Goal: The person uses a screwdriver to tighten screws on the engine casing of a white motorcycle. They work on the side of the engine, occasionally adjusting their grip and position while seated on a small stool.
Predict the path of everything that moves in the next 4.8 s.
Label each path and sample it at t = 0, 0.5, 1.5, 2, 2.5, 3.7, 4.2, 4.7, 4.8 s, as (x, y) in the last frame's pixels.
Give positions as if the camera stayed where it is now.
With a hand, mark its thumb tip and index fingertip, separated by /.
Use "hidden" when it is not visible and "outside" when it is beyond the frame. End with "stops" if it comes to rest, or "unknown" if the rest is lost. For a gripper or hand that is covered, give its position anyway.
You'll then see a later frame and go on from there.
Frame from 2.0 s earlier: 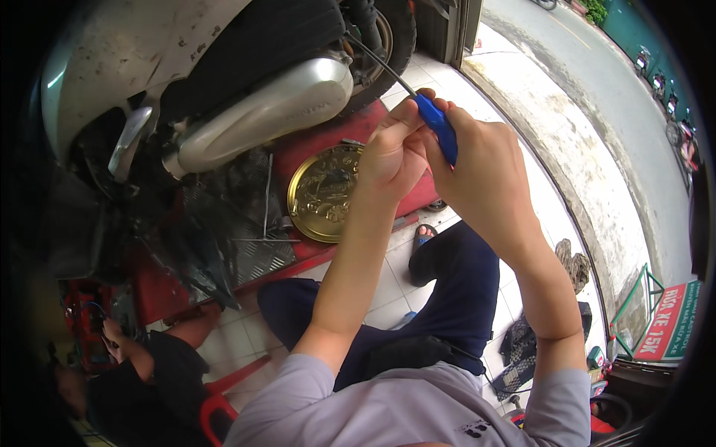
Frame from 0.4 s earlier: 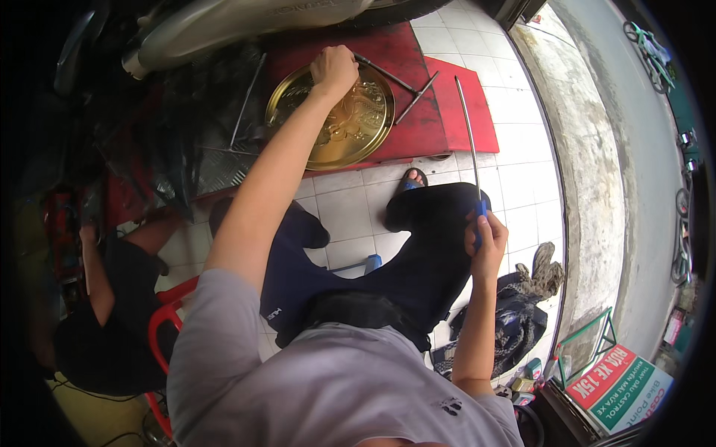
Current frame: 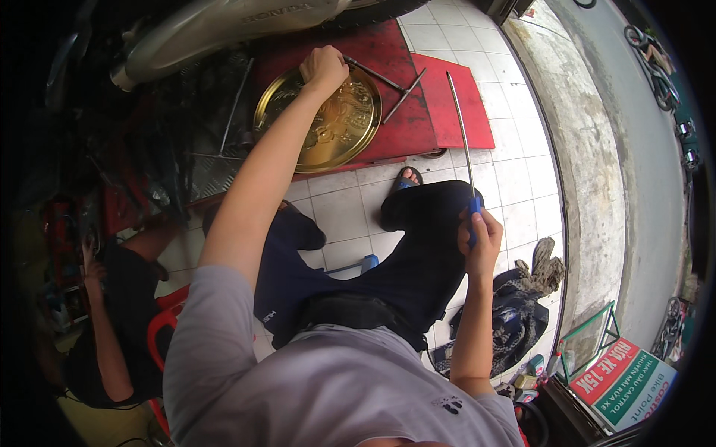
long screwdriver with blue handle: (469, 168) (465, 167) (359, 196) (359, 198) (357, 199) (369, 113) (379, 47) outside outside
small dark screw: hidden hidden (283, 118) (283, 122) (282, 126) outside hidden hidden hidden
left hand: (346, 67)/(340, 64) (347, 74)/(351, 66) (275, 128)/(287, 118) (270, 127)/(280, 117) (271, 130)/(278, 120) outside outside stops
right hand: (475, 211)/(464, 217) (473, 210)/(462, 215) (407, 248)/(401, 246) (406, 249)/(400, 248) (404, 250)/(398, 250) (376, 258)/(428, 196) (361, 175)/(381, 129) (335, 90)/(316, 35) (328, 90)/(310, 37)

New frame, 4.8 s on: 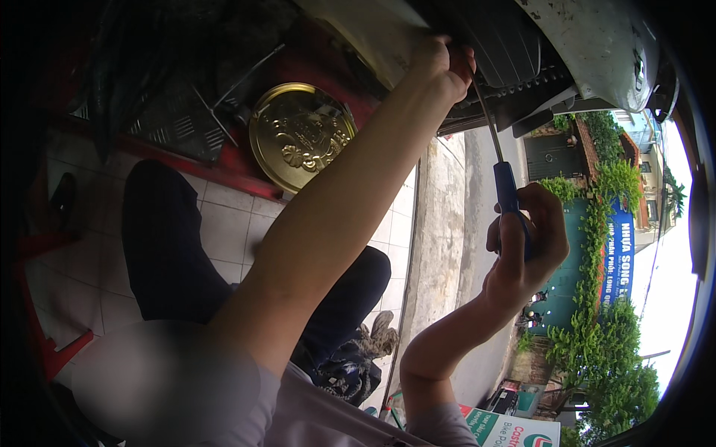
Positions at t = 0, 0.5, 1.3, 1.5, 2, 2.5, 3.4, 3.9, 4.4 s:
long screwdriver with blue handle: (500, 158) (492, 143) (462, 150) stops
left hand: (443, 37)/(451, 41) (445, 37)/(457, 42) (469, 156)/(470, 161) (473, 181)/(478, 177) (473, 187)/(474, 177) (467, 186)/(468, 177) (478, 193)/(473, 179) (480, 182)/(470, 179) (466, 190)/(479, 179)
right hand: (513, 215)/(518, 195) (504, 198)/(509, 180) (439, 226)/(472, 220) (474, 225)/(476, 216) (459, 231)/(470, 235) (448, 224)/(469, 228) (462, 221)/(494, 222) (449, 222)/(481, 210) (488, 222)/(461, 228)

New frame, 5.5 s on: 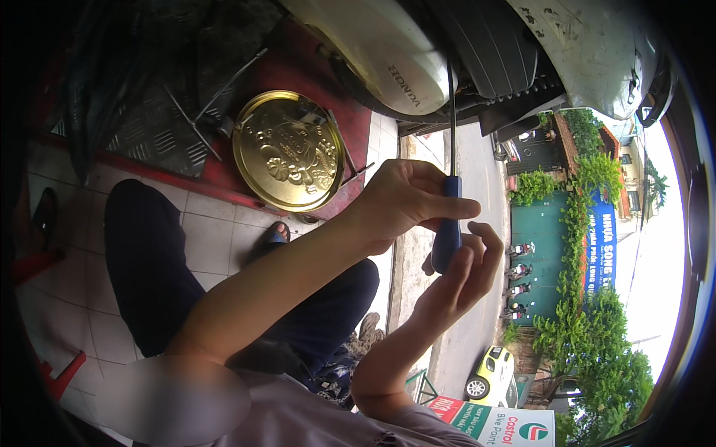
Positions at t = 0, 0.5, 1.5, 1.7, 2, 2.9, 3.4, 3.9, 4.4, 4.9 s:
long screwdriver with blue handle: (453, 169) (468, 168) (465, 168) (454, 169) (467, 170) (471, 172) (458, 171) (469, 170) (462, 168) (454, 169)
left hand: (470, 204)/(458, 197) (473, 212)/(483, 197) (470, 210)/(481, 196) (471, 207)/(459, 197) (489, 206)/(465, 198) (472, 202)/(483, 197) (473, 199)/(460, 200) (473, 201)/(482, 199) (475, 195)/(471, 201) (449, 193)/(462, 194)
right hand: (473, 239)/(467, 226) (470, 239)/(455, 245) (472, 236)/(461, 251) (488, 240)/(447, 240) (444, 234)/(481, 231) (473, 244)/(471, 260) (442, 224)/(458, 215) (483, 229)/(462, 214) (452, 225)/(449, 225) (512, 222)/(460, 222)

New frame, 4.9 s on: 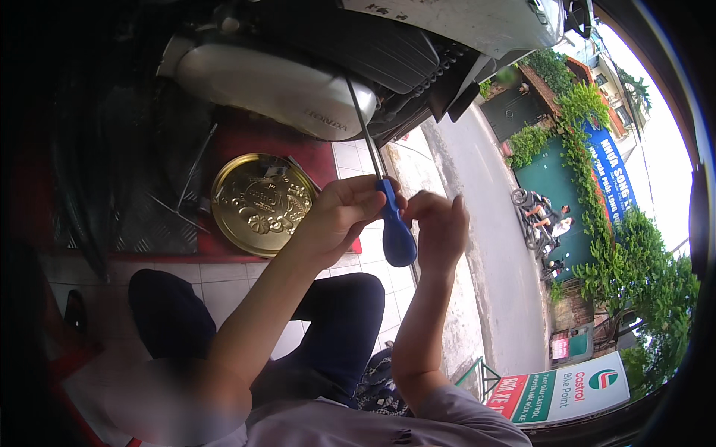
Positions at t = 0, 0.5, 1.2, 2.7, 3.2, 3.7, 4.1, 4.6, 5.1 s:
long screwdriver with blue handle: (379, 173) (377, 167) (389, 167) (400, 169) stops
left hand: (382, 196)/(397, 191) (378, 182)/(390, 180) (412, 182)/(398, 188) (399, 195)/(412, 192) (400, 197)/(407, 193) (402, 200)/(416, 199) (401, 200)/(414, 189) (397, 190)/(428, 186) (399, 198)/(417, 188)
right hand: (457, 197)/(408, 216) (420, 63)/(425, 49) (406, 256)/(428, 231) (452, 227)/(425, 223) (408, 229)/(401, 228) (431, 216)/(417, 228) (400, 226)/(409, 219) (442, 211)/(410, 216) (401, 221)/(411, 206)

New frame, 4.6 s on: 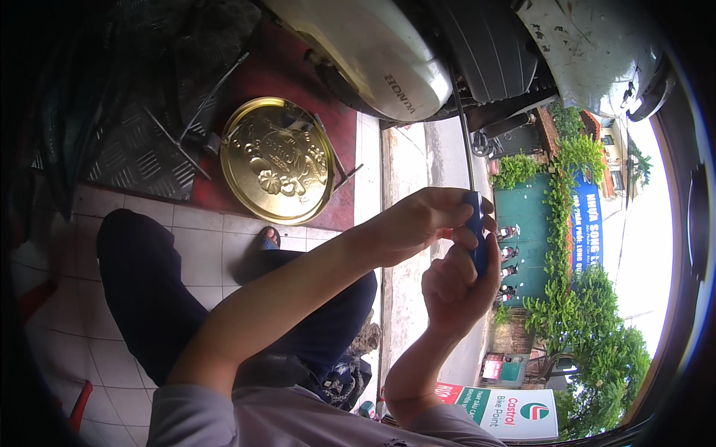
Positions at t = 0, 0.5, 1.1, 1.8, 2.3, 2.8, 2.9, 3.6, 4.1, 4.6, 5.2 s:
long screwdriver with blue handle: (471, 182) (465, 181) (464, 181) (459, 179) (453, 180) (456, 181) (455, 181) (456, 178) (456, 181) (449, 178) (470, 181)
left hand: (473, 207)/(492, 210) (464, 212)/(480, 207) (470, 205)/(472, 205) (467, 209)/(469, 208) (453, 200)/(469, 202) (461, 202)/(466, 202) (461, 203)/(465, 201) (457, 198)/(465, 194) (461, 199)/(464, 199) (464, 195)/(457, 199) (465, 199)/(479, 201)
right hand: (494, 237)/(471, 235) (455, 234)/(463, 221) (482, 232)/(463, 240) (449, 233)/(443, 248) (467, 228)/(434, 240) (471, 228)/(441, 239) (471, 228)/(440, 235) (444, 227)/(441, 234) (467, 227)/(440, 224) (436, 230)/(432, 230) (486, 225)/(472, 234)

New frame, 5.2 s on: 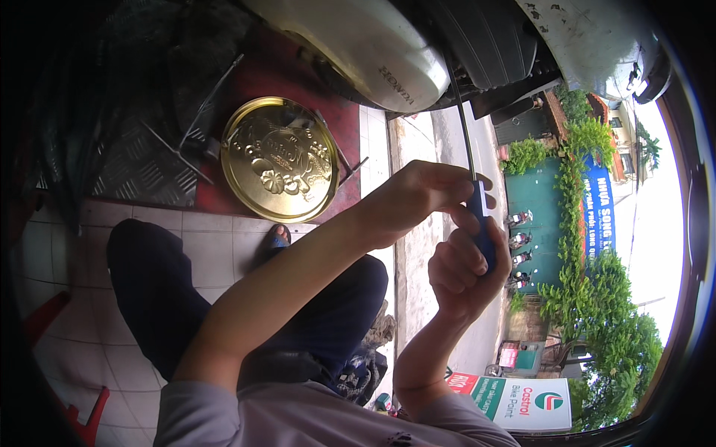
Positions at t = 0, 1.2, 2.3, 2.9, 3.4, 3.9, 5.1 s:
long screwdriver with blue handle: (473, 173) (370, 227) (396, 230) (398, 230) stops
left hand: (468, 192)/(483, 193) (299, 123)/(305, 110) (299, 119)/(299, 111) (294, 111)/(294, 108) (303, 117)/(296, 111) (312, 120)/(309, 115) (307, 130)/(303, 123)
right hand: (491, 218)/(476, 228) (374, 270)/(364, 273) (390, 271)/(373, 270) stops

